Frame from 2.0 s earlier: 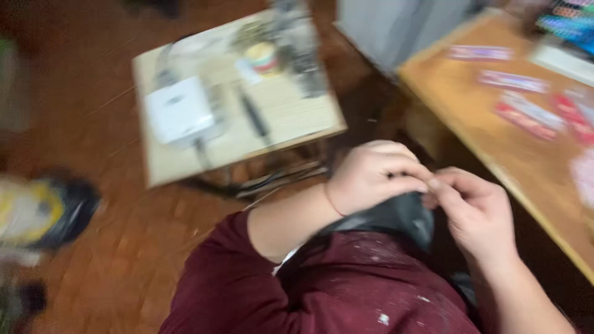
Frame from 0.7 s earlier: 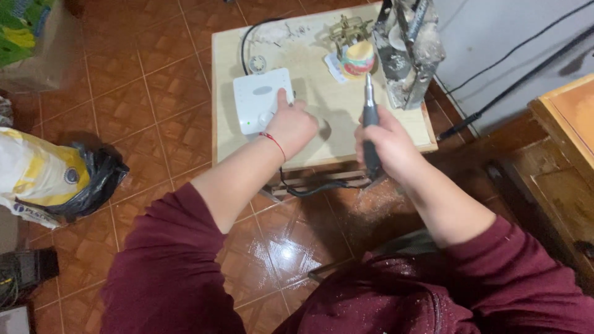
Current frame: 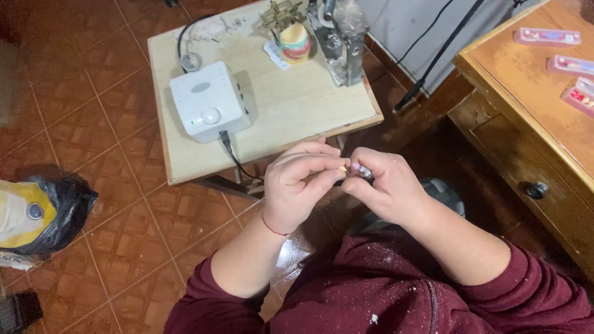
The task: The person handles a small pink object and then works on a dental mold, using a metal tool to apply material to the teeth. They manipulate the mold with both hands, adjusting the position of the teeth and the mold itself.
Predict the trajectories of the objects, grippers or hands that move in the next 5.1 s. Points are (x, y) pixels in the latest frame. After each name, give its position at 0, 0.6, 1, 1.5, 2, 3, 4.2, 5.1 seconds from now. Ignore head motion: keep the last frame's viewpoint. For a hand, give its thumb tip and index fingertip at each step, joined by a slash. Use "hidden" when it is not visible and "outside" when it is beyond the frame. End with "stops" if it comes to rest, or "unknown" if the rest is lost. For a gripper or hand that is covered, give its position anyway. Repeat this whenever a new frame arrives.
left hand: (341, 172)/(341, 161) (343, 179)/(343, 170) stops

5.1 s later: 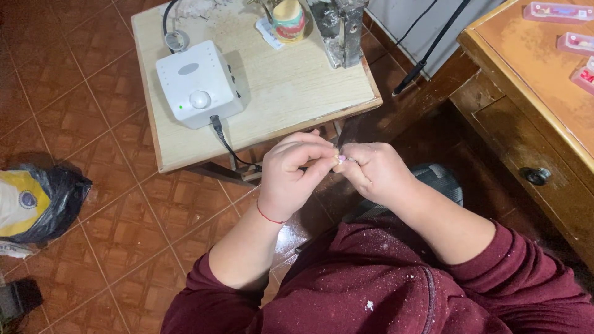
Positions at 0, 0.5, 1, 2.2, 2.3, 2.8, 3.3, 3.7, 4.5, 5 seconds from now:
dark rotary handpiece with pink bur: (353, 161) (354, 159) (355, 160) (353, 161) (353, 160) (352, 162) (352, 161) (369, 148) (372, 163) (367, 164)
small artificial tooth: (336, 159) (338, 160) (338, 162) (336, 160) (337, 160) (338, 163) (337, 162) (340, 158) (344, 150) (351, 162)
left hand: (335, 159)/(332, 153) (335, 159)/(330, 154) (335, 160)/(332, 154) (335, 161)/(332, 157) (336, 160)/(333, 157) (336, 162)/(335, 158) (336, 161)/(334, 156) (335, 157)/(330, 148) (345, 155)/(341, 143) (350, 169)/(351, 154)
right hand: (336, 163)/(339, 165) (337, 163)/(343, 166) (335, 165)/(352, 165) (334, 167)/(352, 165) (334, 167)/(349, 165) (334, 166)/(339, 169) (334, 163)/(341, 165) (342, 150)/(340, 157) (351, 145)/(347, 156) (349, 169)/(363, 167)

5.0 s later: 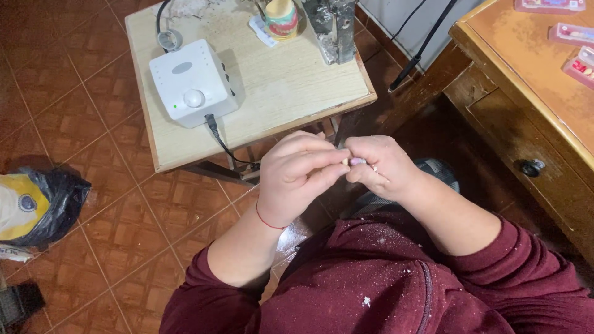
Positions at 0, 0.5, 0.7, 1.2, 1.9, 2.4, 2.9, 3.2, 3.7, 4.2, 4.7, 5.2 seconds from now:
dark rotary handpiece with pink bur: (363, 162) (365, 164) (364, 165) (366, 166) (365, 165) (366, 165) (364, 166) (365, 165) (380, 151) (381, 149) (377, 152) (366, 167)
left hand: (345, 168)/(345, 154) (348, 172)/(351, 159) (348, 174)/(351, 161) (349, 173)/(352, 161) (347, 172)/(349, 160) (348, 173)/(349, 164) (350, 172)/(351, 162) (348, 169)/(351, 159) (341, 155)/(345, 146) (342, 157)/(343, 146) (349, 170)/(350, 156) (354, 175)/(352, 162)
right hand: (345, 168)/(359, 166) (343, 171)/(355, 171) (345, 171)/(353, 171) (346, 172)/(354, 171) (343, 172)/(359, 170) (346, 166)/(357, 173) (350, 172)/(349, 174) (348, 169)/(358, 172) (351, 152)/(345, 154) (352, 153)/(347, 152) (352, 163)/(353, 161) (344, 180)/(356, 173)

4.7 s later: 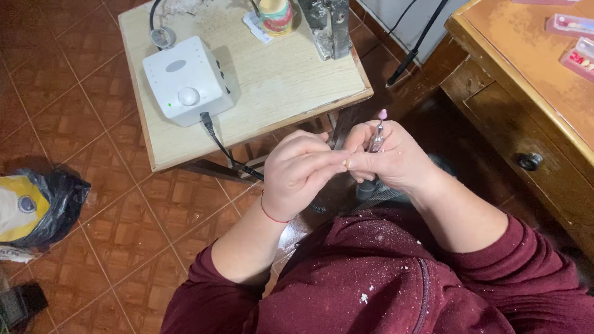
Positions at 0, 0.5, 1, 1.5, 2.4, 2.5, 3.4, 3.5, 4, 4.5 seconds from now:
dark rotary handpiece with pink bur: (374, 148) (364, 164) (360, 166) (358, 167) (361, 170) (361, 169) (363, 165) (363, 164) (357, 168) (358, 168)
left hand: (346, 168)/(346, 153) (350, 173)/(348, 159) (351, 172)/(351, 161) (351, 175)/(348, 163) stops
right hand: (349, 160)/(350, 158) (342, 177)/(354, 170) (341, 181)/(351, 172) (340, 180)/(340, 174) (339, 176)/(347, 175) (338, 176)/(349, 174) (337, 181)/(352, 165) (336, 182)/(354, 166) (339, 179)/(342, 176) (339, 171)/(345, 175)

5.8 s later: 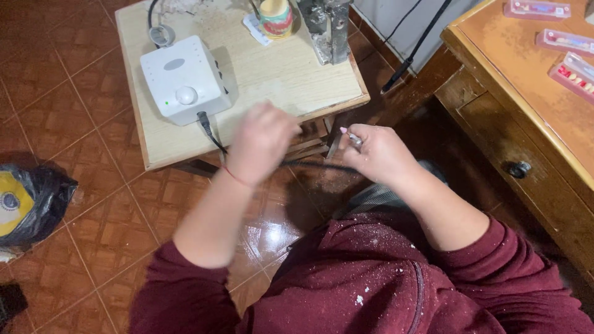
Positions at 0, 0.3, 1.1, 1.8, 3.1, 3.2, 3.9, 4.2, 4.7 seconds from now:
dark rotary handpiece with pink bur: (356, 141) (360, 139) (295, 118) (259, 75) hidden hidden hidden hidden (576, 105)
left hand: (298, 128)/(295, 124) (229, 109)/(229, 108) (317, 154)/(316, 151) (314, 95)/(310, 93) outside outside outside outside outside
right hand: (342, 152)/(343, 149) (338, 156)/(362, 148) (362, 127)/(362, 105) (416, 176)/(414, 151) outside outside outside outside outside

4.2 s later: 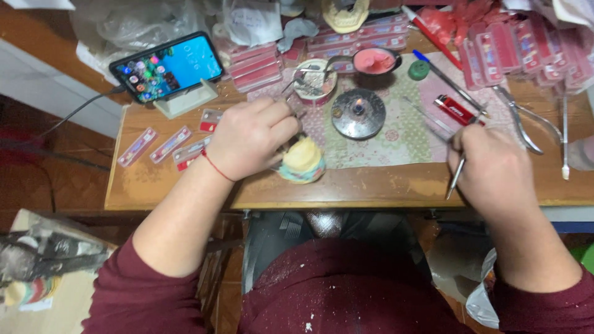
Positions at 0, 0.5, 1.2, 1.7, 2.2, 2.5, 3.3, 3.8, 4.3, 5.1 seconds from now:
dental mold on brass articulator: (297, 156) (305, 148) (283, 141) (288, 129) (282, 135) (281, 136) (280, 134) (275, 130) stops
metal wax spatula: (459, 167) (360, 184) (383, 148) (404, 115) (428, 83) (424, 84) (427, 83) (409, 101) (372, 147) (368, 152)
flat steel scalpel: (444, 130) (431, 151) stops
left hand: (287, 137)/(291, 128) (279, 133)/(281, 121) (272, 121)/(261, 97) (268, 114)/(248, 77) (264, 115)/(246, 90) (261, 116)/(242, 90) (260, 115)/(242, 89) (252, 118)/(228, 87) (248, 127)/(234, 99) (251, 126)/(235, 100)
right hand: (448, 149)/(457, 147) (327, 185)/(356, 164) (364, 142)/(358, 124) (409, 103)/(397, 103) (430, 73)/(417, 78) (432, 77)/(417, 77) (442, 76)/(421, 77) (425, 90)/(406, 98) (388, 147)/(374, 147) (386, 157)/(371, 156)

